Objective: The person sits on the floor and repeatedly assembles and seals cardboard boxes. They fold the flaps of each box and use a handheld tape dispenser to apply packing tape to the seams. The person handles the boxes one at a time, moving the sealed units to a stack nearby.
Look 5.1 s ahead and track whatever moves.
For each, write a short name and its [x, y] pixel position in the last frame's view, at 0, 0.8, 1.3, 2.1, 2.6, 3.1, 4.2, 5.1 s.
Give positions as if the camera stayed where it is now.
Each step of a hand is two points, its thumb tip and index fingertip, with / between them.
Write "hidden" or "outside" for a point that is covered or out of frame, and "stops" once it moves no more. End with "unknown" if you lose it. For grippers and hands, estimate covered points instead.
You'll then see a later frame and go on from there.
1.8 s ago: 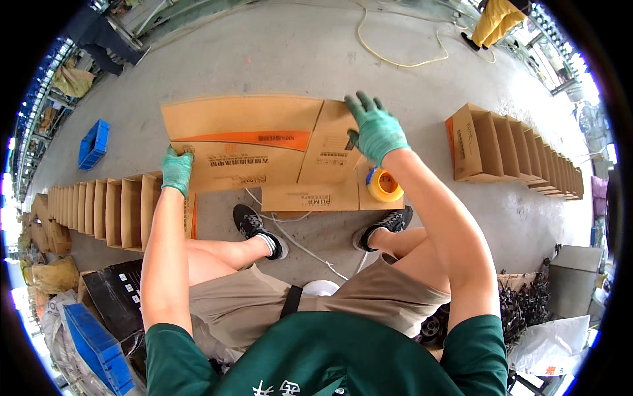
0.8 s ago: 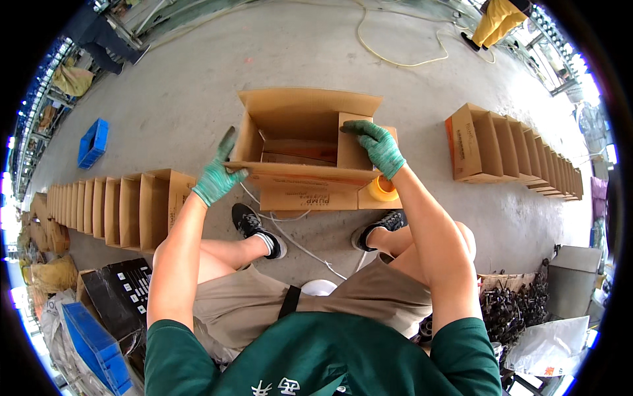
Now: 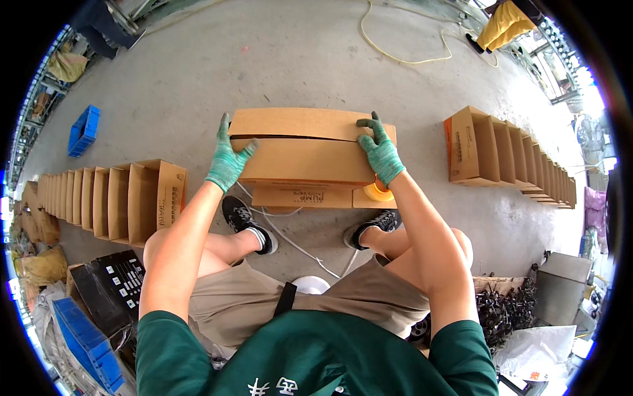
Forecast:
blue and orange tape dispenser: [379, 190] [384, 185] [404, 128] [343, 131] [339, 132] [317, 132] [436, 153] [397, 167]
left hand: [254, 139]/[227, 114] [242, 137]/[232, 115] [240, 139]/[237, 118] [269, 123]/[278, 134] [300, 128]/[308, 132] [215, 137]/[222, 139] [256, 136]/[251, 118] [380, 162]/[376, 157]
right hand: [360, 141]/[358, 125] [380, 167]/[375, 159] [412, 119]/[412, 105] [357, 125]/[360, 129] [351, 130]/[355, 129] [325, 131]/[337, 129] [440, 153]/[444, 145] [388, 186]/[383, 172]

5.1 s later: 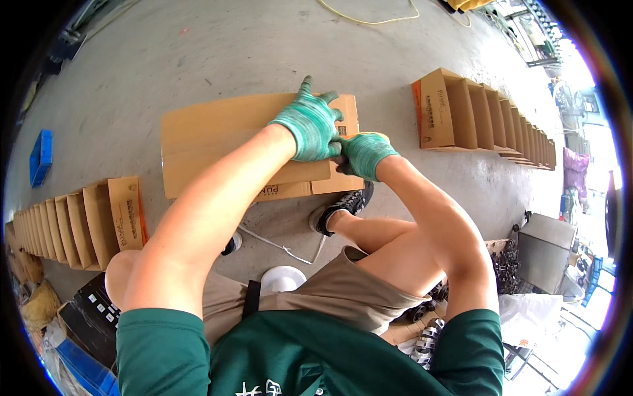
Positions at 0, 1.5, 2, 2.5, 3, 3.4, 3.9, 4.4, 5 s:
brown cardboard box with orange stripe: [242, 139] [314, 78] [416, 106] [416, 104] [421, 101] [419, 106] stops
brown cardboard box with orange stripe: [302, 187] [302, 187] [302, 187] [302, 187] [302, 187] [302, 187] [268, 148] [190, 123] [188, 156]
blue and orange tape dispenser: [358, 147] [338, 143] [338, 143] [338, 143] [338, 143] [333, 130] [340, 134] [345, 150] [332, 172]
row of open cardboard boxes: [483, 119] [483, 119] [483, 119] [499, 123] [496, 119] [496, 128] stops
left hand: [336, 146]/[331, 139] [153, 91]/[189, 77] [186, 152]/[190, 140] [189, 176]/[190, 170] [198, 180]/[196, 169] [198, 176]/[194, 164] [208, 166]/[203, 155] [126, 155]/[121, 143] [124, 172]/[117, 155]
right hand: [348, 170]/[342, 153] [410, 129]/[404, 113] [424, 137]/[428, 135] [414, 158]/[406, 147] [419, 145]/[412, 140] [324, 153]/[320, 132] [331, 152]/[323, 134] [321, 146]/[328, 140] [302, 114]/[294, 72]

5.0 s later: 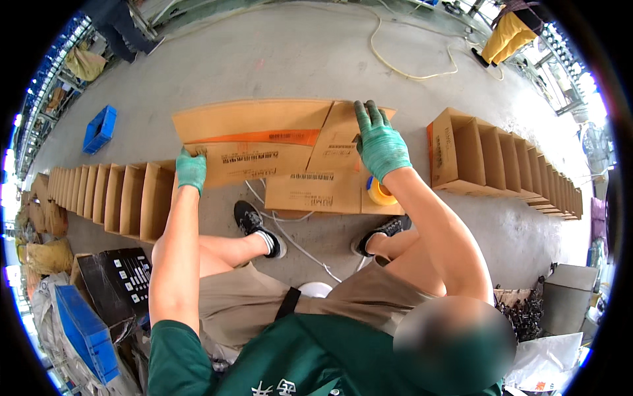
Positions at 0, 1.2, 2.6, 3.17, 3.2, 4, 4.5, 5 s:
brown cardboard box with orange stripe: [282, 141] [303, 140] [305, 153] [308, 151] [303, 153] [297, 161] [300, 151] [284, 152]
blue and orange tape dispenser: [382, 190] [382, 190] [382, 190] [401, 192] [397, 188] [341, 136] [351, 134] [346, 136]
left hand: [201, 154]/[198, 139] [257, 161]/[251, 142] [257, 142]/[243, 123] [264, 138]/[251, 121] [261, 140]/[248, 123] [265, 144]/[251, 127] [259, 137]/[245, 120] [304, 131]/[322, 143]
right hand: [365, 136]/[362, 103] [360, 147]/[354, 131] [360, 146]/[364, 122] [386, 188]/[384, 179] [379, 187]/[378, 177] [356, 120]/[351, 117] [360, 126]/[361, 132] [356, 128]/[359, 134]

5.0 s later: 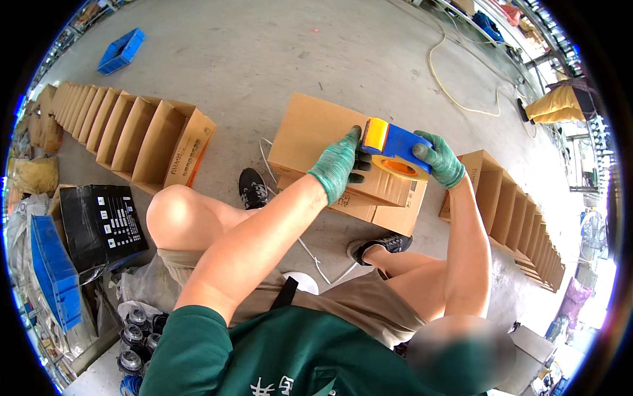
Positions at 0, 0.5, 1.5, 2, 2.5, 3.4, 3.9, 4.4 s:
brown cardboard box with orange stripe: [334, 147] [334, 147] [349, 151] [366, 148] [363, 148] [355, 152] [414, 137] [482, 152]
blue and orange tape dispenser: [398, 149] [378, 144] [441, 175] [430, 182] [419, 190] [400, 197] stops
left hand: [357, 128]/[368, 145] [260, 106]/[264, 109] [297, 119]/[300, 106] [306, 126]/[307, 103] [409, 193]/[414, 176] [294, 125]/[274, 103] [238, 69]/[261, 67] [376, 70]/[385, 68]
right hand: [413, 149]/[409, 151] [387, 151]/[390, 147] [444, 173]/[447, 171] [427, 183]/[428, 168] [414, 197]/[417, 181] [402, 189]/[399, 179] [473, 163]/[445, 153] [485, 221]/[489, 212]

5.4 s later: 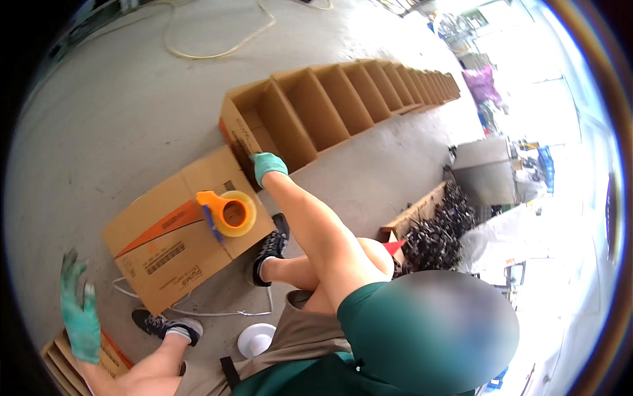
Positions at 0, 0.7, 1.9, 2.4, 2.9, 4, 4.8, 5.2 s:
brown cardboard box with orange stripe: [312, 109] [343, 91] [354, 100] stops
brown cardboard box with orange stripe: [265, 127] [313, 104] [317, 109] stops
brown cardboard box with orange stripe: [186, 230] [186, 230] [181, 230] [121, 231] [119, 262] [142, 248] [149, 264] [151, 258]
blue and orange tape dispenser: [228, 213] [228, 213] [234, 200] [258, 202] [244, 256] stops
row of open cardboard boxes: [391, 89] [395, 82] [410, 97] stops
left hand: [89, 282]/[84, 267] [105, 286]/[98, 266] [132, 274]/[126, 267] [69, 283]/[62, 274] [77, 305]/[68, 296] [118, 308]/[91, 283] [104, 283]/[76, 271] [100, 280]/[83, 267]
right hand: [259, 163]/[255, 158] [315, 122]/[315, 116] [229, 224]/[220, 219] [233, 203]/[239, 193] [193, 200]/[161, 169] [190, 220]/[179, 202] [194, 216]/[189, 199] [190, 218]/[185, 179]

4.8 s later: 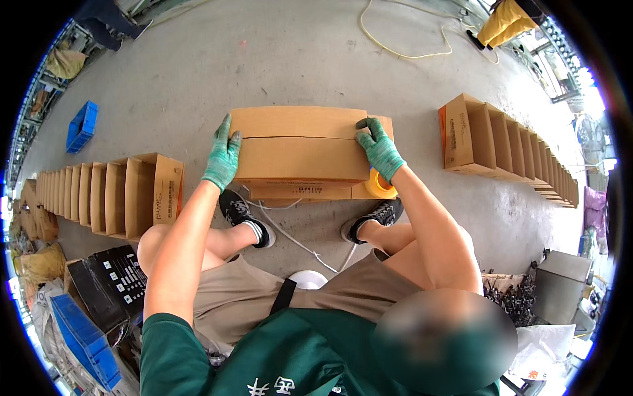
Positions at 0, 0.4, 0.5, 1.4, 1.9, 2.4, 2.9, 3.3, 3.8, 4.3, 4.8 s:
blue and orange tape dispenser: [380, 184] [380, 184] [380, 184] [395, 115] [332, 130] [338, 130] [316, 132] [302, 136] [370, 132] [403, 148] [388, 156]
left hand: [245, 136]/[227, 112] [242, 133]/[232, 117] [242, 133]/[232, 116] [240, 135]/[230, 117] [241, 136]/[230, 116] [298, 125]/[315, 136] [206, 137]/[216, 137] [232, 150]/[234, 151] [245, 131]/[248, 117] [256, 137]/[246, 116] [379, 161]/[378, 152]
right hand: [360, 139]/[361, 128] [354, 140]/[366, 113] [355, 140]/[366, 112] [405, 113]/[400, 96] [344, 122]/[343, 118] [352, 126]/[357, 128] [326, 133]/[338, 131] [311, 131]/[326, 130] [378, 130]/[385, 128] [401, 151]/[401, 136] [384, 170]/[380, 152]

